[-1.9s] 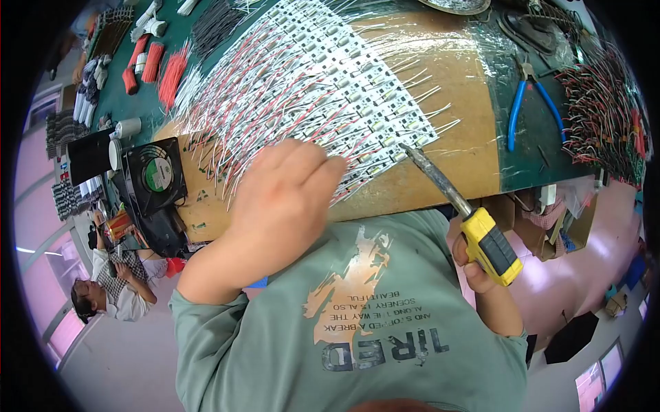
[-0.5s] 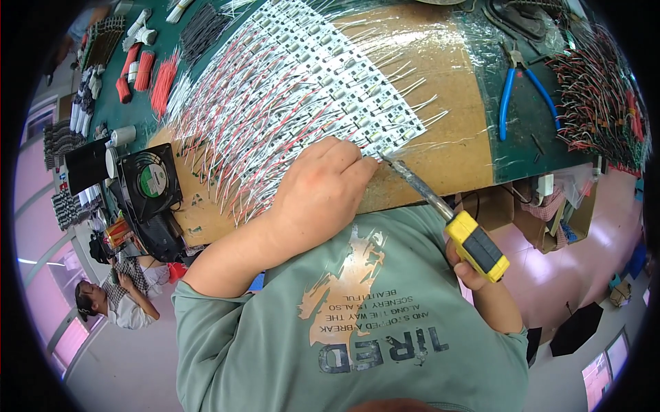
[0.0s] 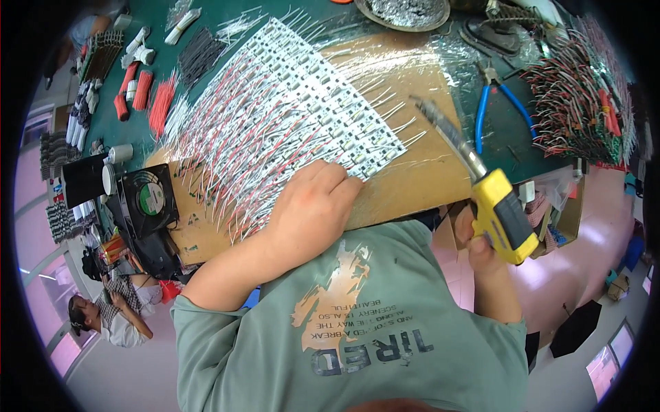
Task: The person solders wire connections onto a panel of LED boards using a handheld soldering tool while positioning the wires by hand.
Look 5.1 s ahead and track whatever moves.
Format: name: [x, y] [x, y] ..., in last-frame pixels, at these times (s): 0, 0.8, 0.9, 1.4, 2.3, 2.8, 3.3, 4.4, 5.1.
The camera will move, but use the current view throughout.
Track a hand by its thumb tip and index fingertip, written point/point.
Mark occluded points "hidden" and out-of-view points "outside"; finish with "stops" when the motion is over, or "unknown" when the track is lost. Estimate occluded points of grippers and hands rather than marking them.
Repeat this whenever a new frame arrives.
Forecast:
yellow soldering gun: [497, 206] [518, 75] [514, 73] [510, 82] stops
thin metal rod: hidden hidden hidden hidden hidden hidden [520, 26] [437, 188] [434, 190]
left hand: [345, 196]/[356, 187] [311, 97]/[322, 76] [301, 77]/[307, 55] [179, 76]/[176, 61] [232, 119]/[221, 83] [273, 134]/[257, 88] [274, 137]/[260, 93] [267, 137]/[257, 96] [265, 137]/[256, 97]
right hand: [466, 243]/[463, 226] [528, 86]/[491, 77] [518, 84]/[492, 85] [501, 107]/[500, 113] [506, 144]/[519, 132] [517, 126]/[524, 110] [552, 39]/[547, 34] [454, 225]/[459, 219] [453, 224]/[459, 218]

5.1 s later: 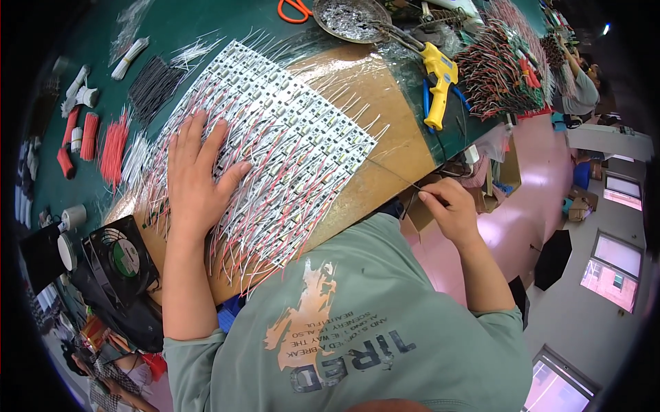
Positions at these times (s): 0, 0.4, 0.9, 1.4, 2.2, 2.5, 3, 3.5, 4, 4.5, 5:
thin metal rod: [397, 175] [387, 170] [369, 158] [363, 165] [367, 153] hidden hidden hidden hidden hidden hidden
right hand: [423, 197]/[426, 191] [403, 188]/[407, 183] [371, 167]/[375, 162] [369, 170]/[371, 164] [374, 159]/[376, 154] [360, 148]/[364, 144] [371, 171]/[373, 165] [334, 132]/[337, 130] [309, 118]/[309, 116] [314, 105]/[316, 102] [309, 110]/[310, 107]

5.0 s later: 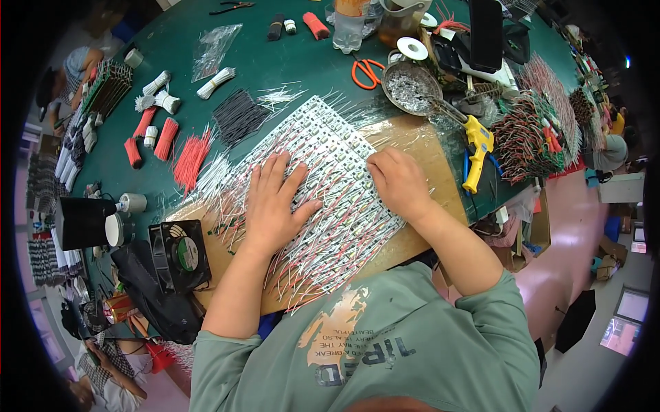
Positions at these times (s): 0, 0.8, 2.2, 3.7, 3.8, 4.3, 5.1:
thin metal rod: hidden hidden hidden [459, 86] [495, 94] hidden hidden
right hand: [372, 166]/[373, 164] [372, 170]/[373, 166] [335, 150]/[337, 147] [487, 100]/[488, 95] [518, 101]/[519, 98] [497, 89]/[497, 88] [395, 254]/[405, 213]

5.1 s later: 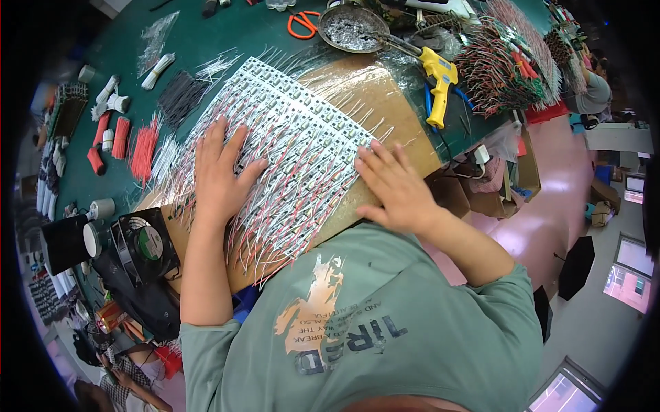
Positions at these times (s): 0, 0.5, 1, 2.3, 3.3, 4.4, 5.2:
yellow soldering gun: [438, 72] [438, 72] [438, 72] [438, 72] [439, 71] [418, 65] [415, 70]
left hand: [256, 163]/[241, 128] [264, 159]/[245, 126] [253, 157]/[237, 126] [135, 152]/[130, 159] [167, 142]/[158, 140] [168, 103]/[166, 104] [182, 111]/[180, 116]
right hand: [363, 206]/[363, 158] [310, 185]/[301, 130] [310, 187]/[303, 133] [468, 116]/[461, 107] [434, 93]/[439, 96] [410, 106]/[403, 94] [410, 109]/[399, 99]

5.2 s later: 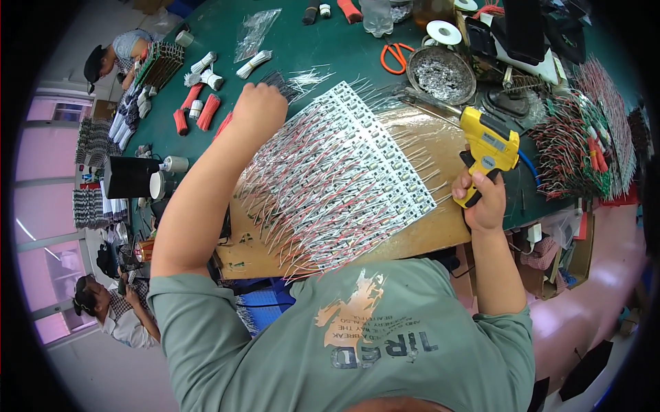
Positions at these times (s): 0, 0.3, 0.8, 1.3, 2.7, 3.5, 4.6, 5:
yellow soldering gun: [488, 140] [474, 130] [399, 106] [391, 106] [397, 112] [404, 119] [409, 120] [416, 125]
left hand: [270, 109]/[268, 112] [315, 95]/[320, 88] [321, 102]/[325, 98] [319, 104]/[326, 96] [319, 104]/[325, 97] [324, 112]/[334, 104] stops
right hand: [475, 174]/[470, 160] [470, 171]/[458, 158] [389, 144]/[390, 137] [385, 140]/[389, 136] [396, 155]/[396, 140] [399, 157]/[399, 145] [408, 154]/[403, 143] [411, 161]/[408, 149]

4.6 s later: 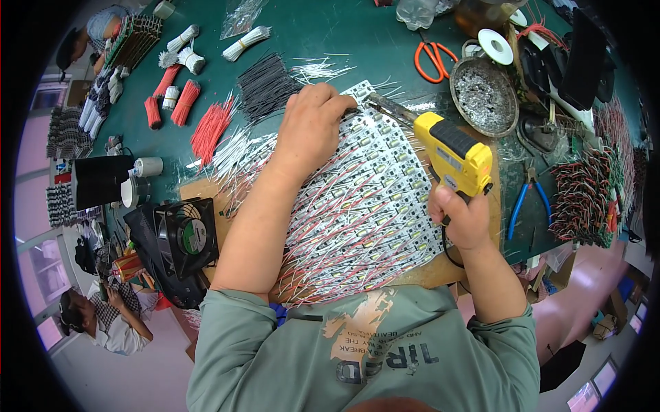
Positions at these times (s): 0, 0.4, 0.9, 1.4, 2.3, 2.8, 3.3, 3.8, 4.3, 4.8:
yellow soldering gun: [453, 153] [459, 162] [454, 172] [453, 169] [462, 173] [470, 192] [461, 187] [465, 188] [475, 202] [467, 207]
left hand: [337, 111]/[349, 105] [339, 112]/[353, 104] [344, 128]/[358, 119] [347, 128]/[359, 119] [346, 129]/[360, 120] [355, 138]/[369, 133] [356, 139]/[368, 131] [356, 138]/[368, 130] [355, 135]/[368, 128] [363, 152]/[375, 144]
right hand: [439, 188]/[430, 167] [441, 197]/[434, 175] [435, 209]/[432, 189] [438, 205]/[432, 182] [448, 209]/[440, 180] [451, 226]/[447, 208] [442, 224]/[439, 200] [447, 223]/[442, 199] [457, 242]/[449, 213] [448, 245]/[445, 231]

